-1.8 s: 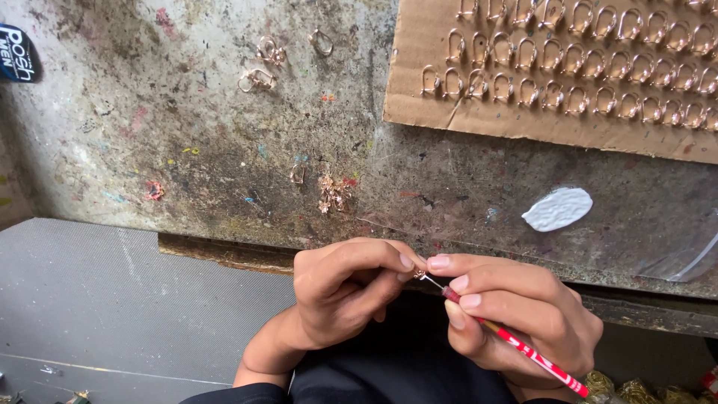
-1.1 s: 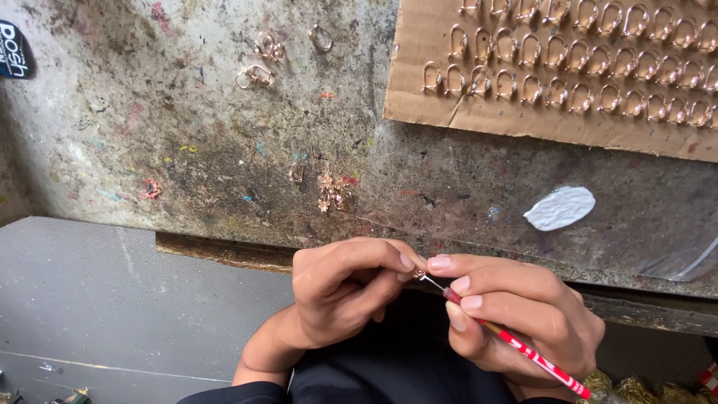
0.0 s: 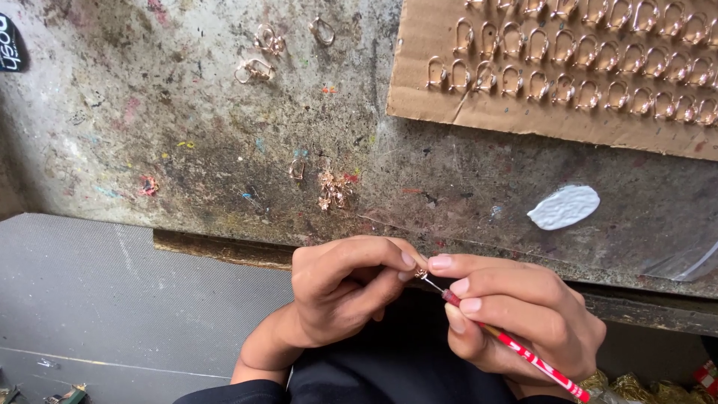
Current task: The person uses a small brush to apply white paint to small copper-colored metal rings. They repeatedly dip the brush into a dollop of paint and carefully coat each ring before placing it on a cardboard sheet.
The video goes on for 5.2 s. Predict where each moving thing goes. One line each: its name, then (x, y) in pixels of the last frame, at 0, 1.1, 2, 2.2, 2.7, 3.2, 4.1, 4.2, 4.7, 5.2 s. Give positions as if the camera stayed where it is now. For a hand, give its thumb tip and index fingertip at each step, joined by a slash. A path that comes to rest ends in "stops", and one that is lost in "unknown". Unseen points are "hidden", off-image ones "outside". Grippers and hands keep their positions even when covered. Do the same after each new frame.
red and white fine brush: (510, 341) (507, 337) (502, 335) (503, 336) (501, 336) (501, 337) (501, 337) (500, 336) stops

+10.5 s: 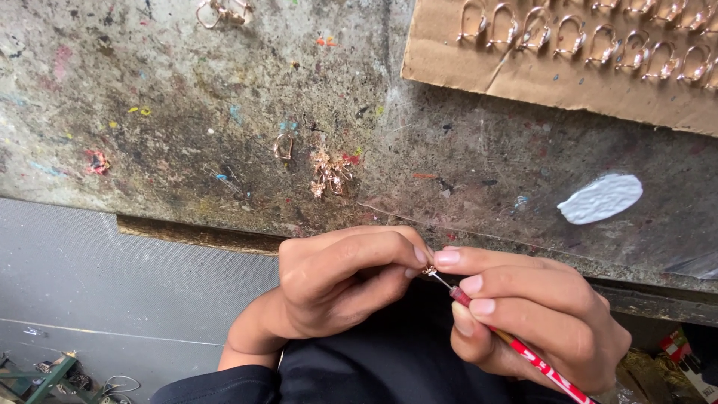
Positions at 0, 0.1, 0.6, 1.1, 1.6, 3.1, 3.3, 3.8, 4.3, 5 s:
red and white fine brush: (515, 343) (516, 344) (528, 368) (685, 329) (683, 319) (524, 346) (523, 345) (515, 345) stops
right hand: (456, 311)/(485, 306) (456, 311)/(485, 306) (478, 319)/(521, 340) (629, 264)/(666, 286) (629, 263)/(654, 277) (457, 306)/(483, 302) (458, 304)/(483, 301) (453, 308)/(481, 303) (453, 309)/(479, 306) (451, 311)/(476, 307)

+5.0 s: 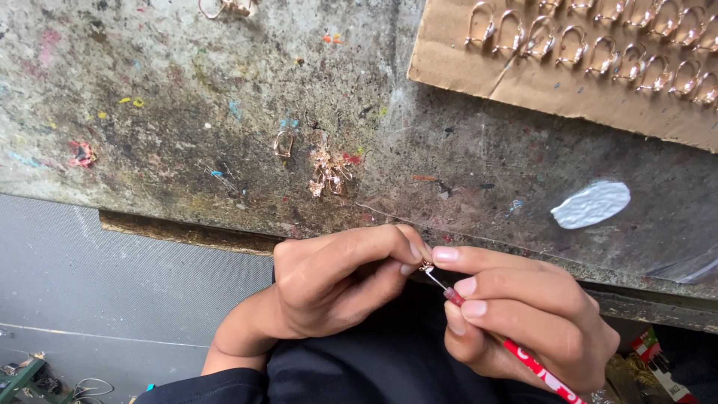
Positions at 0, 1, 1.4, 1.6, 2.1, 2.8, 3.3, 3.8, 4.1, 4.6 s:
red and white fine brush: (509, 345) (509, 343) (511, 343) (511, 343) (514, 343) (503, 376) outside outside outside (592, 395)
small copper-colored ring: (426, 267) (426, 267) (426, 268) (426, 269) (426, 269) (423, 277) (425, 300) (469, 400) (576, 242) outside
left hand: (403, 266)/(409, 250) (400, 264)/(406, 248) (399, 264)/(408, 251) (399, 264)/(407, 251) (401, 265)/(408, 252) (400, 273)/(410, 262) (409, 294)/(416, 290) outside/(461, 393) (664, 260)/(710, 264) outside
right hand: (450, 311)/(476, 307) (452, 310)/(478, 306) (453, 305)/(481, 305) (455, 307)/(482, 304) (457, 305)/(485, 304) (447, 338)/(464, 333) outside/(564, 398) (547, 380)/(552, 370) (540, 368)/(544, 364) (561, 359)/(559, 357)

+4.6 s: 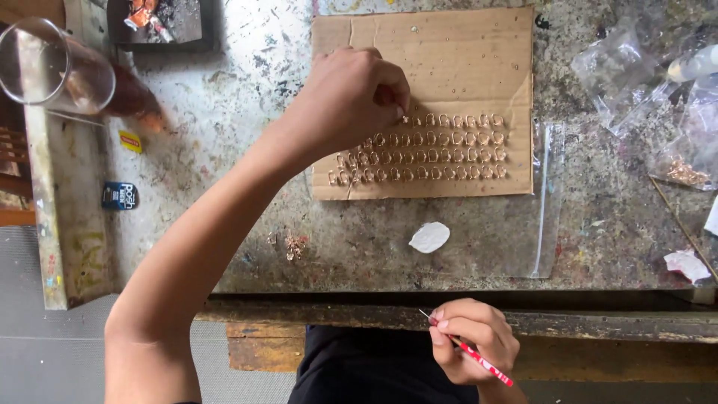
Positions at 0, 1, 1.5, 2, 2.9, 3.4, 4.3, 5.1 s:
small copper-colored ring: (271, 238) (271, 238) (271, 238) (271, 238) (271, 238) (271, 238) (271, 238) (312, 289)
left hand: (388, 99)/(404, 115) (389, 115)/(400, 118) (389, 114)/(402, 120) (404, 114)/(415, 116) (415, 110)/(430, 113) (411, 109)/(430, 112) (235, 242)/(219, 217) (251, 255)/(253, 249)
right hand: (438, 327)/(442, 328) (441, 327)/(444, 329) (441, 326)/(446, 327) (441, 324)/(445, 328) (441, 325)/(444, 327) (441, 325)/(445, 327) (441, 322)/(460, 320) (442, 321)/(456, 324)

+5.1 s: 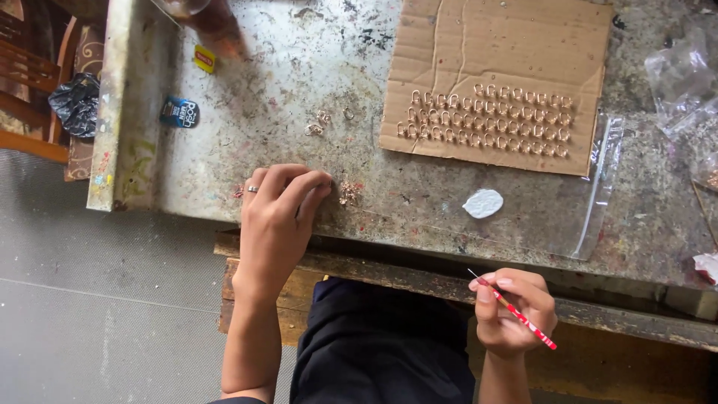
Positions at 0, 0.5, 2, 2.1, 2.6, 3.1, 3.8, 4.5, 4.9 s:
red and white fine brush: (513, 310) (536, 286) (517, 248) (517, 249) (516, 247) (512, 247) (523, 258) (450, 251) (448, 250)
small copper-colored ring: (369, 233) (392, 270) (396, 258) (397, 256) (399, 246) (401, 245) (400, 239) stops
left hand: (323, 184)/(326, 179) (388, 267)/(394, 263) (393, 250)/(392, 251) (393, 250)/(392, 251) (394, 237)/(392, 236) (396, 237)/(394, 236) (393, 232)/(392, 228) stops
right hand: (488, 284)/(505, 286) (509, 260)/(520, 263) (497, 226)/(507, 236) (497, 227)/(507, 236) (495, 227)/(504, 235) (494, 229)/(501, 237) (500, 240)/(522, 247) (421, 235)/(426, 240) (418, 237)/(426, 239)

